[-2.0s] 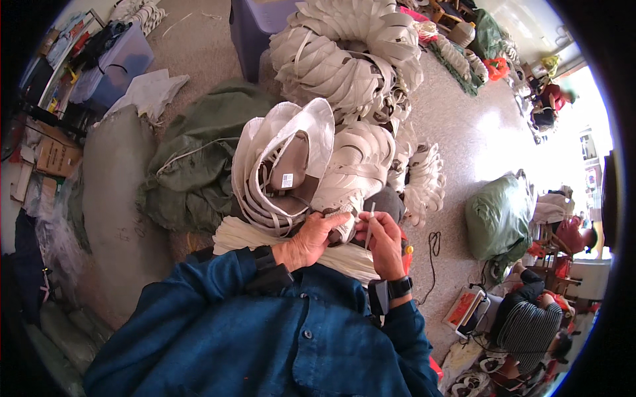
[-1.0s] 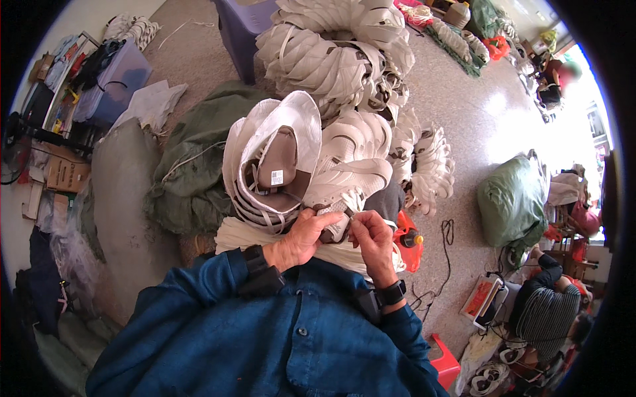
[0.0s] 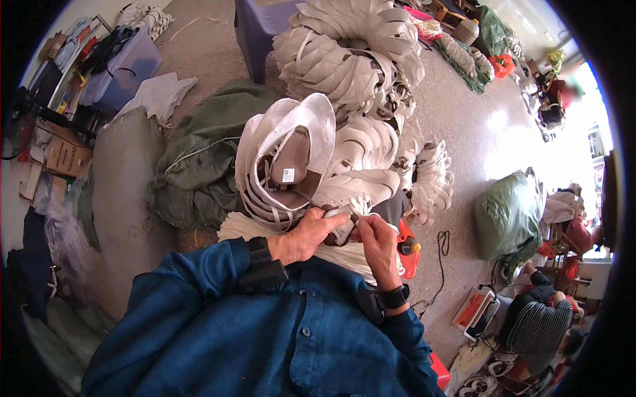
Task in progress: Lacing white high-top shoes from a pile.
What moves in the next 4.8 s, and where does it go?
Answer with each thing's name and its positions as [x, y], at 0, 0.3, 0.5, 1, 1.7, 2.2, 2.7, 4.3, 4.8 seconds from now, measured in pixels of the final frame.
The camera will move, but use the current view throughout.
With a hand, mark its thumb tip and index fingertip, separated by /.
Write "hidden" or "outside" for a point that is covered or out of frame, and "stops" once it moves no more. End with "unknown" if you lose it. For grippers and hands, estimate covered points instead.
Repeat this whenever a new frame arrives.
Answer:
flat white shoelace: [359, 210] [360, 205] [360, 221] [328, 198] [352, 209] [342, 197] [350, 209] [346, 194] [343, 192]
left hand: [347, 217]/[352, 212] [352, 227]/[354, 218] [354, 227]/[356, 220] [346, 220]/[350, 214] [349, 212]/[353, 214] [346, 200]/[353, 209] [351, 210]/[356, 214] [355, 212]/[358, 206] [348, 214]/[354, 207]
right hand: [359, 223]/[357, 223] [354, 217]/[359, 215] [369, 194]/[372, 197] outside [358, 232]/[358, 236] [356, 194]/[348, 193] [366, 232]/[366, 236] [362, 215]/[363, 213] [362, 219]/[361, 218]

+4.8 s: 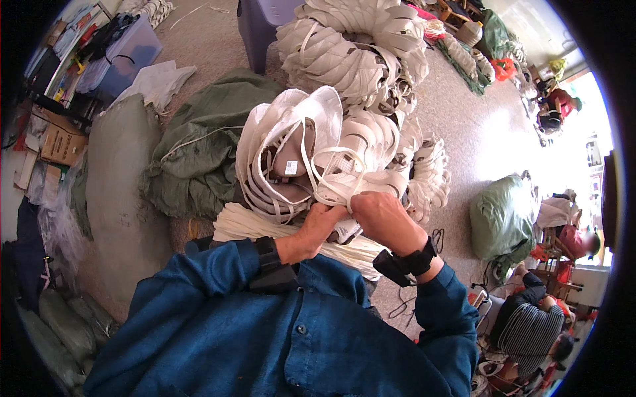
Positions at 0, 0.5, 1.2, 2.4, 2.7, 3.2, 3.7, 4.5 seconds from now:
flat white shoelace: [346, 187] [352, 195] [364, 230] [357, 214] [371, 224] [382, 228] [366, 215] [365, 206]
left hand: [350, 208]/[356, 202] [355, 213]/[359, 201] [348, 216]/[355, 210] [331, 175]/[331, 167] [351, 234]/[348, 225] [359, 228]/[354, 221] [359, 228]/[355, 221] [360, 230]/[360, 221]
right hand: [363, 214]/[363, 213] [373, 219]/[375, 215] [424, 293]/[427, 295] [363, 243]/[363, 247] [411, 248]/[394, 247] [493, 289]/[485, 288] [377, 241]/[374, 240] [366, 226]/[370, 227]

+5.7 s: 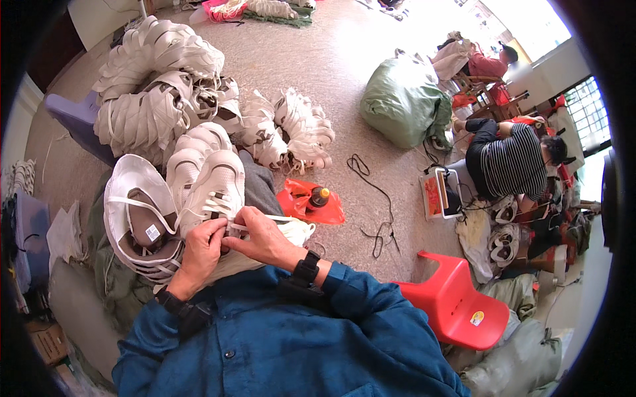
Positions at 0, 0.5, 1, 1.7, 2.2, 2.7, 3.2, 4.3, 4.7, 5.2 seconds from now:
white high-top shoe upper: [216, 198] [209, 199] [215, 204] [222, 197] [216, 203] [217, 200] [211, 196] [216, 182] [208, 199] [209, 201]
flat white shoelace: [227, 212] [218, 215] [204, 229] [199, 224] [187, 255] [218, 217] [209, 214] [196, 220] [223, 204] [240, 202]
left hand: [222, 226]/[227, 219] [214, 237]/[216, 237] [182, 272]/[186, 273] [174, 216]/[183, 215] [92, 279]/[96, 282] [196, 224]/[200, 205] [188, 221]/[188, 219] [179, 227]/[194, 204] [184, 232]/[191, 216] [191, 216]/[191, 212]
right hand: [226, 241]/[240, 221] [228, 241]/[236, 223] [247, 219]/[250, 213] [237, 235]/[246, 225] [243, 231]/[243, 213] [240, 231]/[244, 195] [231, 234]/[232, 199] [199, 229]/[198, 202] [256, 178]/[246, 181] [306, 170]/[294, 171]

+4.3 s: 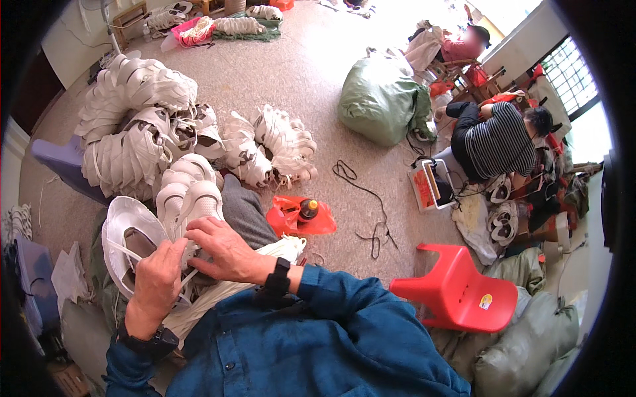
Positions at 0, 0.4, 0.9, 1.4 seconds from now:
white high-top shoe upper: [202, 214] [197, 231] [199, 232] [202, 227]
flat white shoelace: [189, 253] [213, 232] [229, 228] [219, 236]
left hand: [175, 261]/[185, 239] [180, 265]/[184, 249] [185, 249]/[184, 244] [193, 244]/[193, 242]
right hand: [194, 260]/[189, 236] [241, 204]/[231, 208] [287, 189]/[276, 192] [234, 258]/[222, 247]

